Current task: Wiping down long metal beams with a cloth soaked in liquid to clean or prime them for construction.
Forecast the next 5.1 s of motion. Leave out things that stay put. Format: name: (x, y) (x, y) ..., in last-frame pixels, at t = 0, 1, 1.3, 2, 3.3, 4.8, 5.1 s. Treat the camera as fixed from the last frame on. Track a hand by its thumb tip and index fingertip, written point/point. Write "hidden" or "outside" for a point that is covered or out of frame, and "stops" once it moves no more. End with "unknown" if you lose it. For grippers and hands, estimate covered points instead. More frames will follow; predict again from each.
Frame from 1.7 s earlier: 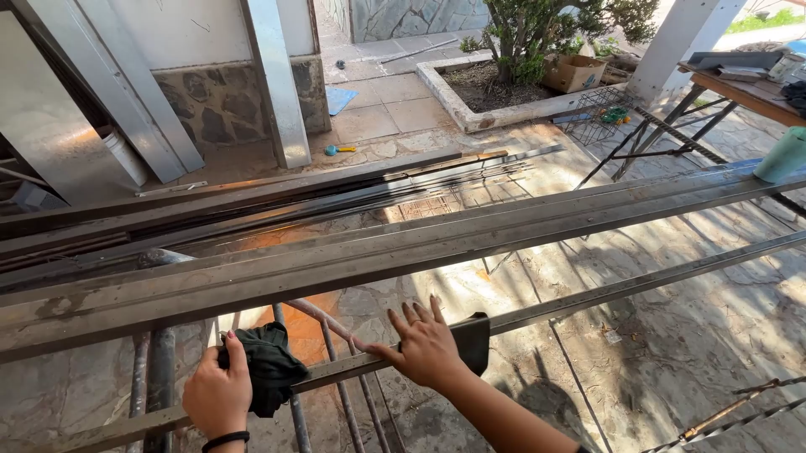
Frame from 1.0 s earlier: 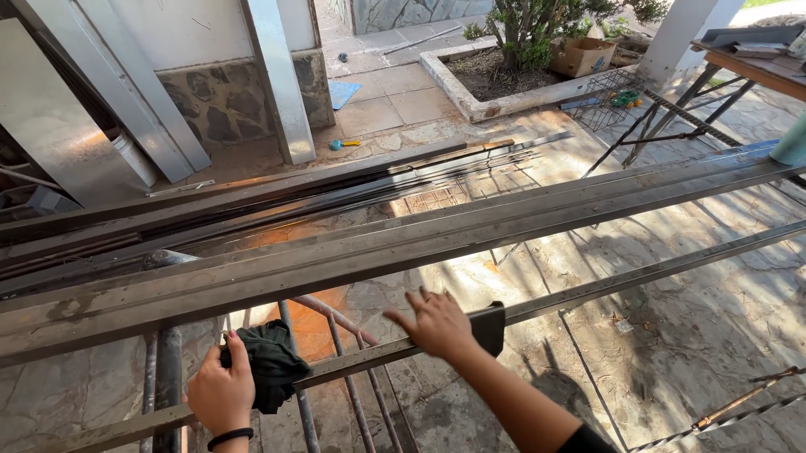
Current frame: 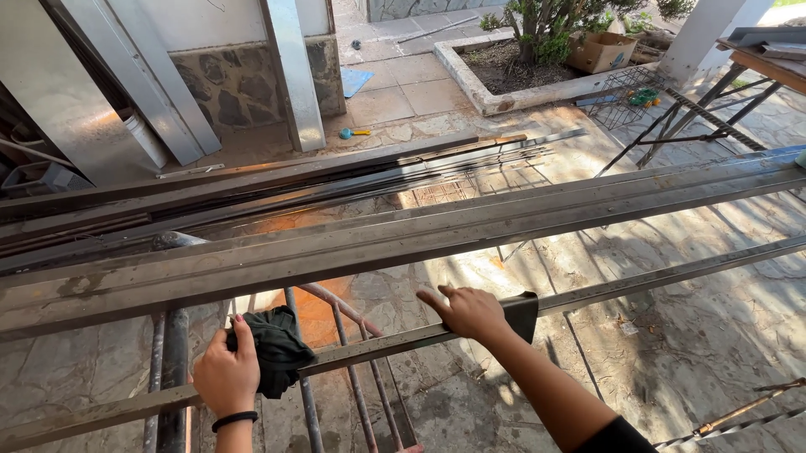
dark sandpaper sheet: (514, 317) (507, 325) (519, 317) (523, 314) (490, 328) (532, 306) (532, 310)
right hand: (421, 295)/(440, 290) (411, 320)/(428, 293) (430, 291)/(445, 279) (433, 283)/(449, 264) (437, 292)/(452, 270) (485, 272)/(498, 263) (481, 291)/(496, 280)

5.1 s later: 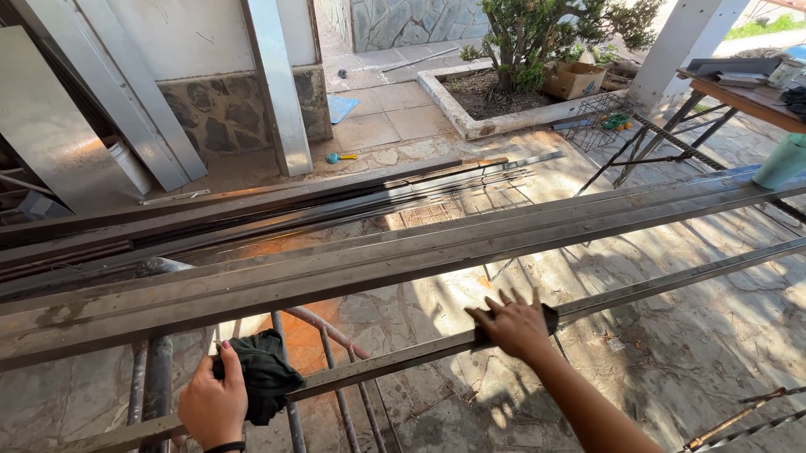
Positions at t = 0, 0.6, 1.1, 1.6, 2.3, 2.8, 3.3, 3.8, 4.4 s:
dark sandpaper sheet: (518, 328) (500, 332) (492, 344) (530, 324) (519, 331) (494, 335) (478, 339) (425, 354) (387, 364)
left hand: (226, 349)/(228, 381) (226, 349)/(231, 381) (224, 349)/(226, 387) (224, 350)/(227, 386) (225, 349)/(227, 385) (228, 349)/(233, 380) (234, 349)/(237, 377) (231, 350)/(234, 377) (203, 361)/(226, 378)
right hand: (468, 311)/(482, 300) (449, 296)/(465, 302) (439, 319)/(453, 311) (483, 313)/(494, 303) (467, 297)/(479, 293) (444, 323)/(464, 330) (423, 308)/(445, 306) (357, 319)/(389, 313) (324, 359)/(355, 328)

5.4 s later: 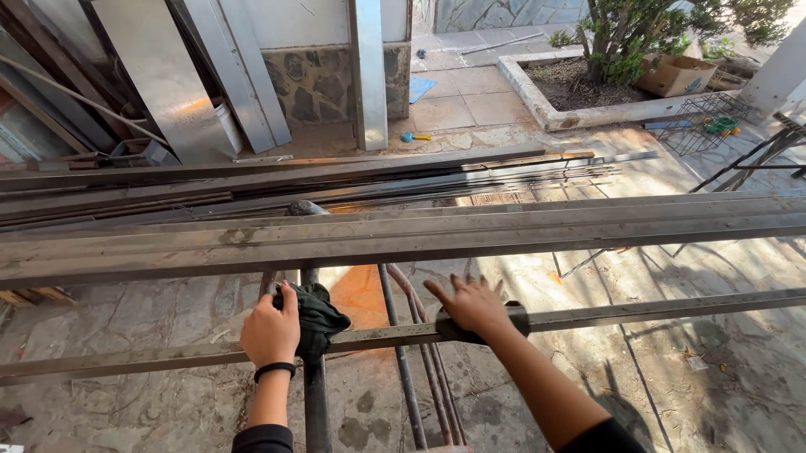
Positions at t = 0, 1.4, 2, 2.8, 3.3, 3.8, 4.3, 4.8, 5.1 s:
dark green cloth: (316, 320) (312, 315) (314, 313) (242, 326) stops
dark sandpaper sheet: (482, 323) (453, 346) (455, 333) (401, 335) (372, 334) (379, 351) (396, 338) (435, 329) (434, 335)
left hand: (288, 290)/(283, 307) (282, 288)/(282, 312) (288, 289)/(287, 311) (215, 290)/(215, 307) (212, 292)/(214, 315) (215, 292)/(215, 315) (216, 292)/(215, 312) (220, 288)/(213, 322) (221, 288)/(213, 323)
right hand: (421, 282)/(449, 278) (386, 325)/(400, 293) (391, 301)/(421, 279) (345, 293)/(389, 275) (307, 289)/(354, 270) (314, 327)/(341, 312) (343, 310)/(359, 306) (374, 287)/(414, 293) (370, 300)/(407, 296)

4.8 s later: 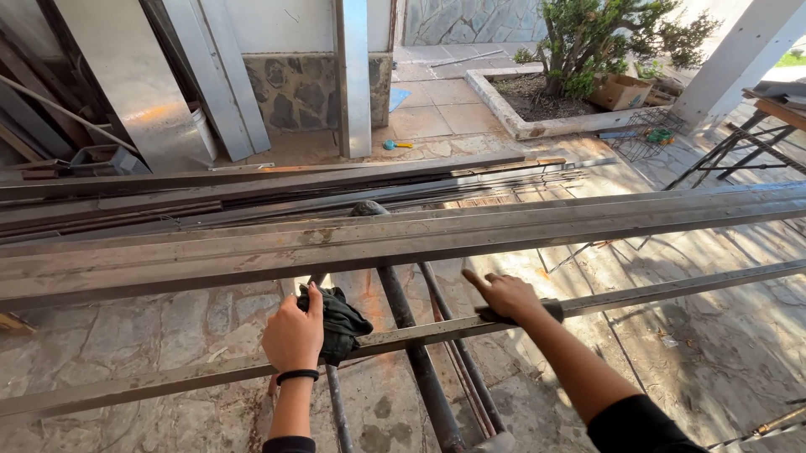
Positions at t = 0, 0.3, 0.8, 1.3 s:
dark sandpaper sheet: (520, 312) (526, 316) (506, 317) (464, 328)
right hand: (463, 276)/(484, 283) (467, 288)/(484, 285) (447, 281)/(465, 275) (411, 294)/(432, 288)

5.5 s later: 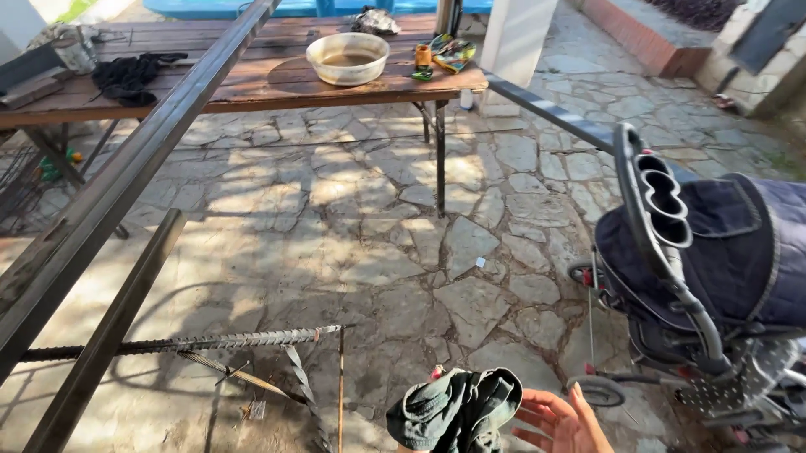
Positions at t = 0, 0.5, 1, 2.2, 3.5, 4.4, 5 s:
dark green cloth: hidden (405, 237) (408, 162) outside (354, 89) outside (348, 58)
right hand: (572, 378)/(521, 394) (417, 216)/(410, 226) (418, 127)/(426, 133) outside (353, 72)/(356, 60) outside (360, 55)/(359, 52)

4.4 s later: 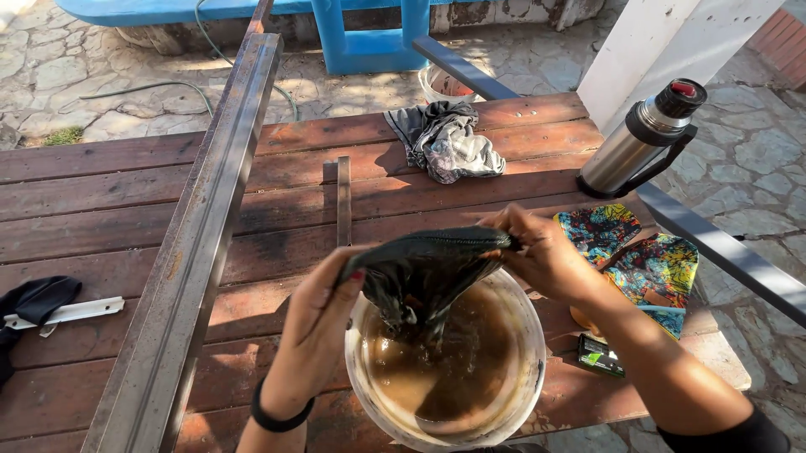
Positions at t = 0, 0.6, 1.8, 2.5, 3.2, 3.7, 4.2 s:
dark green cloth: (422, 274) (434, 328) (482, 272) (442, 320) (440, 312) (425, 300) (428, 309)
left hand: (360, 277)/(384, 255) (395, 325)/(405, 296) (429, 282)/(433, 287) (437, 340)/(424, 304) (415, 324)/(447, 308) (446, 337)/(438, 334) (463, 335)/(431, 318)
right hand: (485, 254)/(498, 242) (460, 316)/(455, 299) (520, 267)/(513, 244) (454, 319)/(436, 293) (458, 300)/(445, 261) (471, 313)/(435, 291) (445, 302)/(437, 288)

